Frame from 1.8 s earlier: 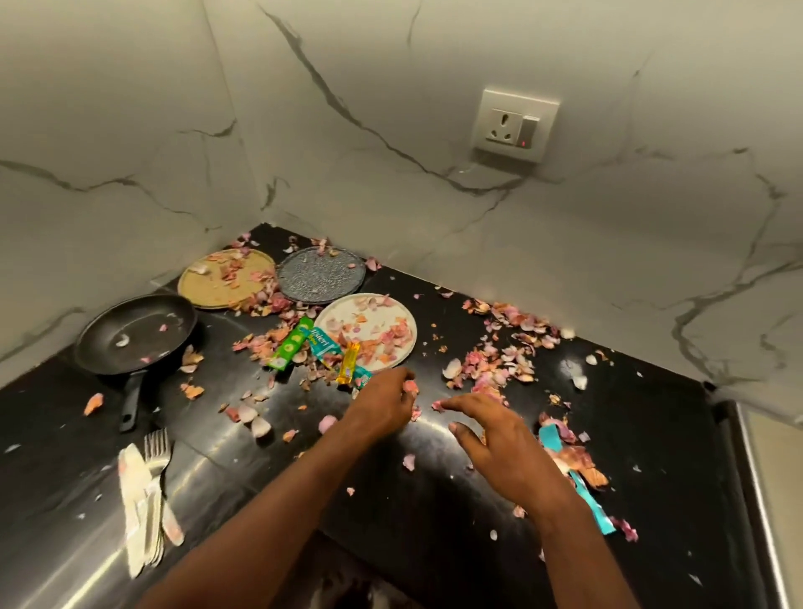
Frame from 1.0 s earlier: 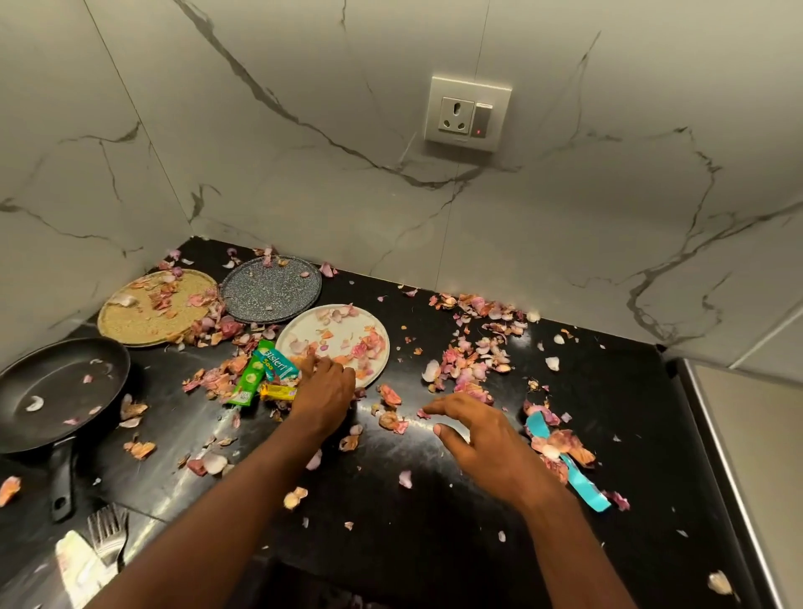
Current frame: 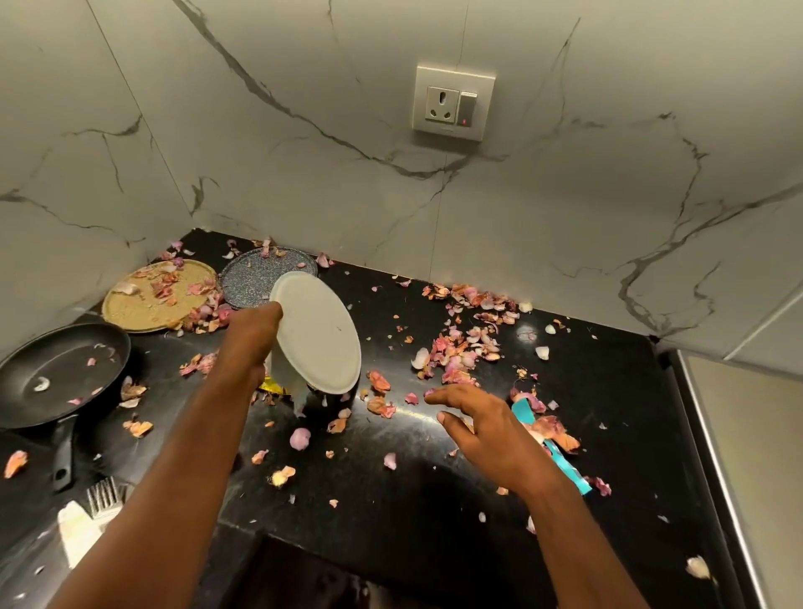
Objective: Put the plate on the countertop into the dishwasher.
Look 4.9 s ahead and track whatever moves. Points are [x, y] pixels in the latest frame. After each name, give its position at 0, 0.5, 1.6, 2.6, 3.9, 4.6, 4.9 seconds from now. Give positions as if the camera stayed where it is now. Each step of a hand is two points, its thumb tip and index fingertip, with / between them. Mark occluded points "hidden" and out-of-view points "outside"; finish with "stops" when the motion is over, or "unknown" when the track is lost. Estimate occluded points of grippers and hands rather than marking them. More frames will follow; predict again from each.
white round plate: [316, 331] [394, 347] [519, 370] [743, 605] outside outside outside
left hand: [280, 309]/[283, 318] [376, 368]/[378, 353] [493, 407]/[468, 305] [666, 526]/[654, 514] outside outside outside
right hand: [440, 414]/[424, 397] [445, 398]/[437, 379] [578, 371]/[585, 350] outside outside outside outside

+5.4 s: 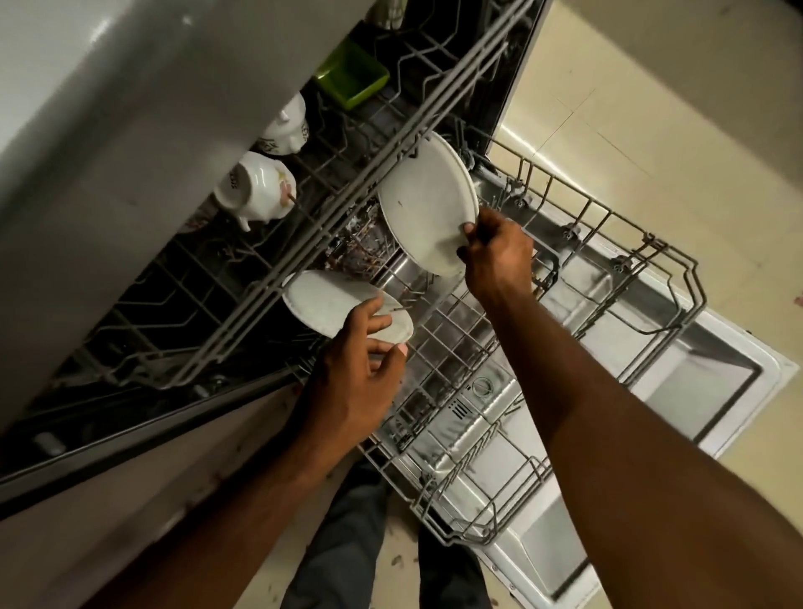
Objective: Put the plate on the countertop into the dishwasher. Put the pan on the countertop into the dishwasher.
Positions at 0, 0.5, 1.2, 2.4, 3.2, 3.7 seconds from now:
white round plate: [429, 203] [430, 221] [435, 232] stops
left hand: [400, 348]/[383, 300] [397, 351]/[380, 305] [416, 436]/[389, 350] unknown
right hand: [474, 230]/[464, 213] [473, 270]/[471, 255] [474, 432]/[466, 380] unknown

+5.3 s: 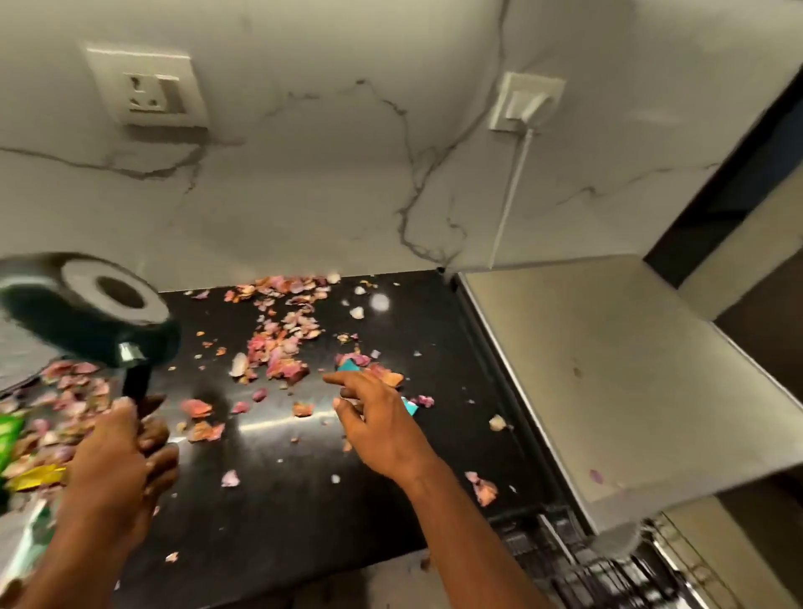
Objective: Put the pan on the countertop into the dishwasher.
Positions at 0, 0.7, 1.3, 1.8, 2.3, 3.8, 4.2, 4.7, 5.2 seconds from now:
black frying pan: [88, 308] [629, 367] [787, 524] outside outside outside outside outside hidden
left hand: [136, 402]/[172, 410] [557, 460]/[549, 453] [665, 586]/[663, 569] outside outside outside/[653, 608] outside/[676, 596] [673, 571]/[654, 513] [434, 491]/[414, 434]
right hand: [338, 400]/[325, 376] [563, 402]/[546, 415] [681, 534]/[666, 545] outside outside outside outside/[695, 604] [646, 558]/[633, 514] [452, 471]/[444, 440]

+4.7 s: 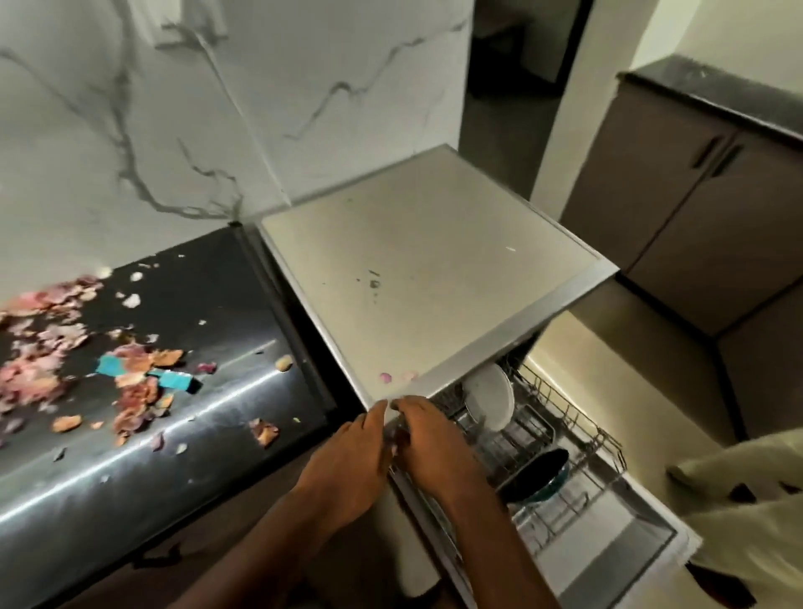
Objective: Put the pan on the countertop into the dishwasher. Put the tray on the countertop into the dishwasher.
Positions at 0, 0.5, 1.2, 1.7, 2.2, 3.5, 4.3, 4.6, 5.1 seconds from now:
left hand: [398, 441]/[393, 395] [145, 462]/[126, 414] outside outside outside outside outside outside outside
right hand: [395, 437]/[390, 401] [168, 435]/[166, 406] outside outside outside outside outside outside outside

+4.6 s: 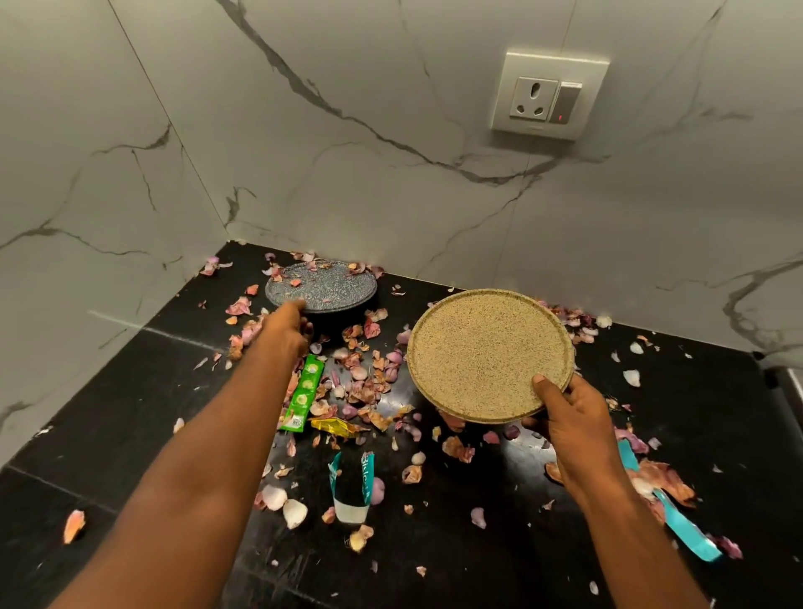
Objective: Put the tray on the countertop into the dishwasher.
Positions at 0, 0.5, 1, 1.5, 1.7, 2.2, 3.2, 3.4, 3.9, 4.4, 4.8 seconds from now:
tan speckled round tray: [491, 355] [517, 351] [532, 369] [694, 469] [784, 534] outside outside outside outside outside outside
gray speckled round tray: [321, 286] [299, 273] [351, 400] stops
left hand: [305, 306]/[305, 311] [271, 279]/[258, 267] [346, 384]/[330, 371] [625, 491]/[634, 490] [705, 543]/[715, 546] outside outside outside outside outside outside
right hand: [538, 379]/[532, 368] [566, 380]/[559, 368] [601, 396]/[592, 381] outside/[783, 506] outside outside outside outside outside outside outside

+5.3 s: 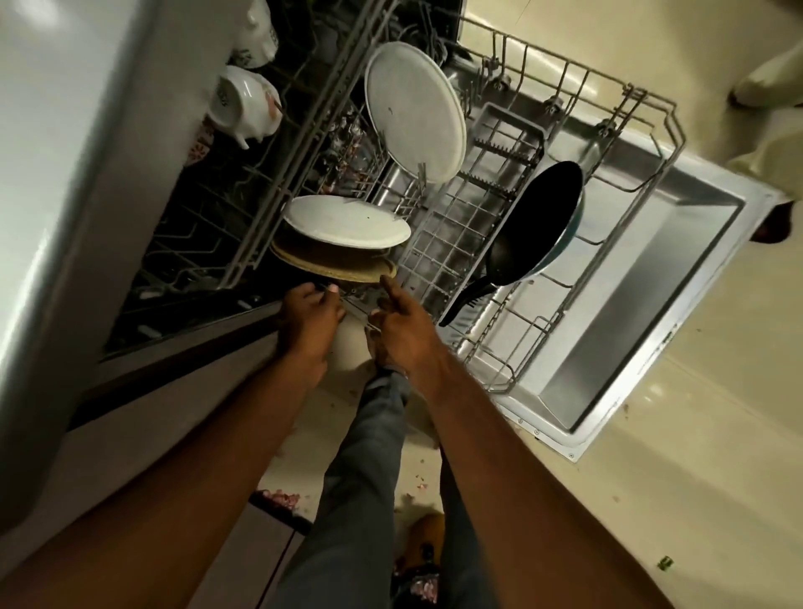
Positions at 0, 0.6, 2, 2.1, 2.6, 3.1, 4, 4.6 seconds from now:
left hand: [333, 291]/[324, 287] [349, 504]/[343, 453] outside outside outside outside unknown
right hand: [374, 323]/[382, 282] [362, 519]/[344, 416] unknown

